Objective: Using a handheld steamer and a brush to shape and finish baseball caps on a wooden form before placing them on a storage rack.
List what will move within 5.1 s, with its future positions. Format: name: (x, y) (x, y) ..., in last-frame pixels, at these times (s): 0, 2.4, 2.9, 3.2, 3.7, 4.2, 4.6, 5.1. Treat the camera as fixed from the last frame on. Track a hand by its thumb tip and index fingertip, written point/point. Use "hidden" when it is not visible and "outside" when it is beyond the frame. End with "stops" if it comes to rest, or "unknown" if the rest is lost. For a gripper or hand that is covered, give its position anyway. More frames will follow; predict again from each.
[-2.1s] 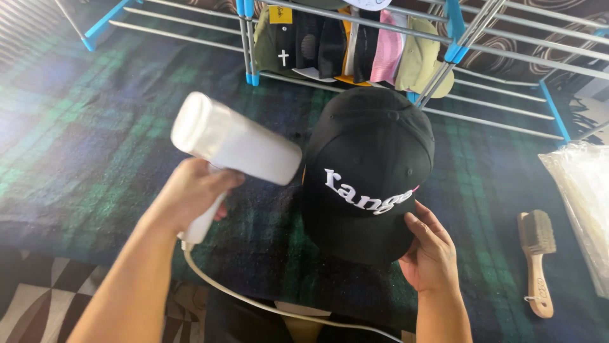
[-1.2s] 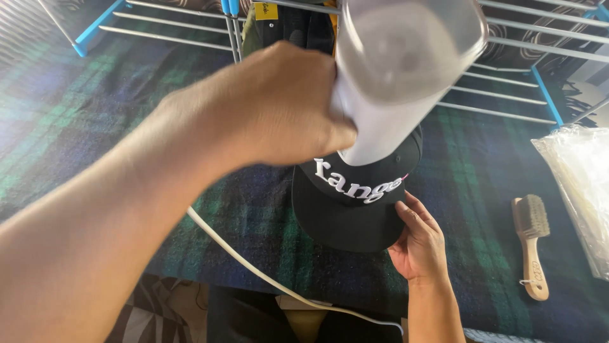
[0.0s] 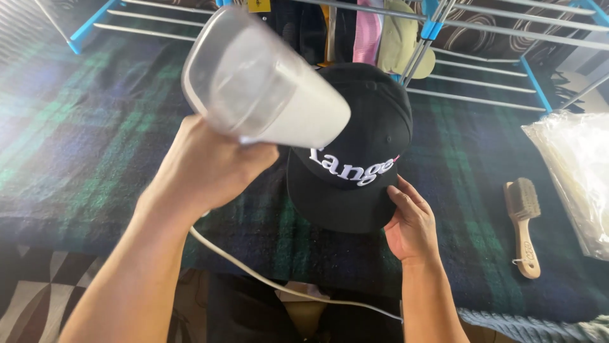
white handheld steamer: (266, 91) (451, 254) (300, 167) (296, 177) (415, 206) (482, 156) (484, 116) (485, 72)
left hand: (279, 142)/(267, 135) (411, 342)/(425, 282) (276, 214)/(306, 204) (270, 215)/(311, 201) (297, 214)/(306, 205) stops
right hand: (391, 189)/(389, 174) (429, 297)/(435, 254) (322, 223)/(337, 210) (329, 228)/(353, 208) (423, 253)/(433, 238) (480, 196)/(489, 197) (468, 173)/(476, 206) (496, 93)/(492, 99)

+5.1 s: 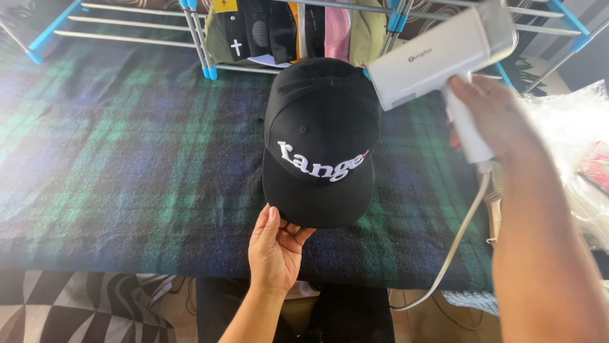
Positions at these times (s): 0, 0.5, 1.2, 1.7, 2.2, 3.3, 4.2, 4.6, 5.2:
white handheld steamer: (442, 62) (435, 145) (424, 154) (436, 55) (423, 103) (416, 124) (450, 97) (436, 169) (318, 57)
black cap with white "range" lettering: (321, 143) (321, 142) (320, 144) (319, 145) (321, 144) (318, 142) (316, 143) (317, 143) (309, 150)
right hand: (454, 81)/(452, 87) (443, 162)/(431, 178) (430, 170)/(416, 185) (448, 82)/(448, 85) (432, 116)/(416, 135) (423, 136)/(411, 158) (453, 135)/(456, 136) (436, 195)/(427, 199) (340, 118)/(360, 77)

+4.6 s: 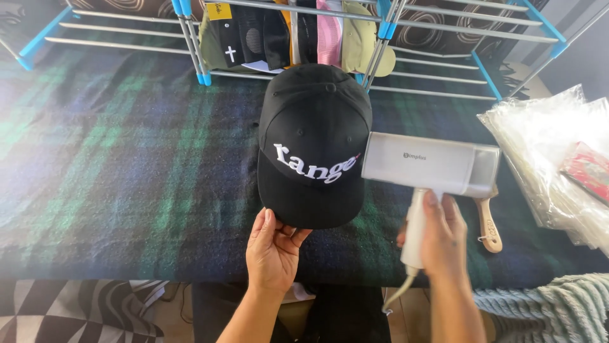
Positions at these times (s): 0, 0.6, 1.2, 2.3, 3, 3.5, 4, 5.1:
white handheld steamer: (428, 169) (315, 63) (269, 182) (423, 77) (416, 139) (420, 163) (448, 164) (209, 136)
black cap with white "range" lettering: (314, 146) (310, 152) (318, 113) (311, 147) (314, 146) (313, 147) (311, 144) (316, 124)
left hand: (269, 213)/(277, 212) (270, 211)/(279, 207) (274, 217)/(276, 201) (269, 212)/(280, 207) (269, 211)/(282, 204) (269, 212)/(282, 208) (268, 210)/(281, 203) (228, 221)/(279, 203)
right hand: (429, 194)/(420, 199) (337, 121)/(355, 81) (310, 215)/(317, 165) (426, 123)/(440, 106) (424, 153)/(413, 172) (424, 183)/(410, 197) (457, 205)/(458, 189) (249, 176)/(262, 143)

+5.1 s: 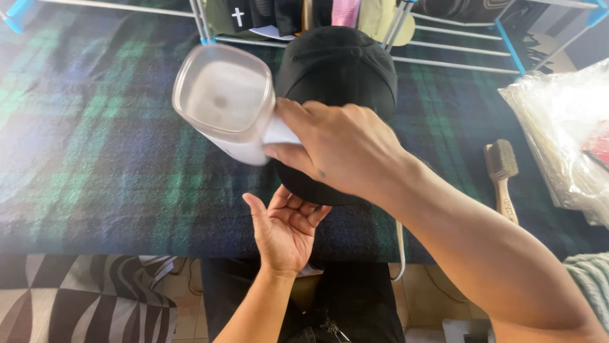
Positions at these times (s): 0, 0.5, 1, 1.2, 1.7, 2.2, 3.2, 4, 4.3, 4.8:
white handheld steamer: (228, 105) (459, 161) (489, 131) (483, 132) (471, 28) (452, 106) (446, 110) (453, 115) stops
black cap with white "range" lettering: (338, 95) (331, 117) (334, 116) (333, 118) (335, 119) (334, 120) (337, 119) (333, 119) (342, 92) (361, 159)
left hand: (244, 198)/(296, 180) (285, 191)/(294, 170) (295, 188)/(302, 175) (296, 188)/(300, 175) (295, 190)/(300, 174) (294, 188)/(300, 176) (294, 187)/(293, 172) (273, 112)/(272, 107) (264, 83)/(271, 80) (266, 152)/(271, 147)
right hand: (273, 151)/(285, 115) (444, 194)/(453, 172) (466, 173)/(495, 157) (467, 172)/(497, 135) (472, 59)/(464, 76) (459, 121)/(447, 136) (456, 120)/(461, 142) (385, 130)/(380, 116) (400, 107)/(395, 84) (420, 172)/(426, 148)

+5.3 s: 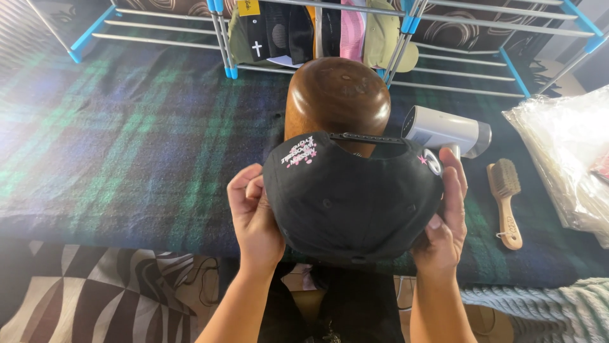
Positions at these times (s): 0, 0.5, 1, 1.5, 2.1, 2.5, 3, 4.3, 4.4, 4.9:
black cap with white "range" lettering: (352, 197) (348, 205) (346, 208) (345, 232) (360, 238) (354, 235) (353, 195) (335, 196) (330, 187) (214, 178)
left hand: (267, 186)/(258, 172) (289, 258)/(288, 204) (323, 272)/(309, 204) (318, 281)/(309, 243) (315, 242)/(306, 244) (276, 189)/(286, 172) (248, 207)/(265, 178) (258, 229)/(245, 219) (252, 221)/(242, 216) (187, 196)/(178, 193)
right hand: (431, 215)/(454, 166) (427, 207)/(432, 165) (368, 278)/(424, 179) (390, 264)/(383, 235) (412, 249)/(385, 244) (415, 195)/(404, 186) (395, 209)/(388, 194) (371, 198)/(377, 213) (366, 187)/(369, 211) (315, 179)/(281, 227)

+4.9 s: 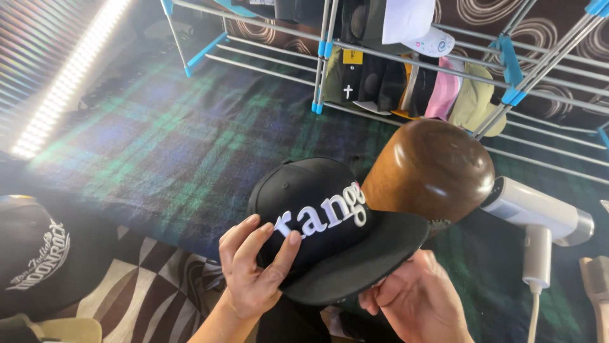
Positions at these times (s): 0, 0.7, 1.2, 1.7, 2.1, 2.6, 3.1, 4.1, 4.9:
black cap with white "range" lettering: (328, 229) (273, 128) (290, 149) (330, 115) (330, 115) (330, 115) (330, 115) outside outside
nested stack of white and dark caps: (390, 24) (390, 24) (390, 24) (391, 13) (393, 15) (411, 20) (408, 17) (408, 17) (418, 8)
left hand: (291, 235)/(292, 235) (238, 156)/(263, 135) (269, 191)/(286, 167) outside outside outside (255, 108)/(242, 113) outside (288, 15)/outside
right hand: (429, 255)/(382, 294) (477, 67)/(469, 81) (454, 45)/(457, 50) (448, 38)/(452, 35) (453, 44)/(459, 32) (472, 56)/(478, 47) (482, 52)/(486, 45) (413, 17)/(412, 15) (357, 18)/outside

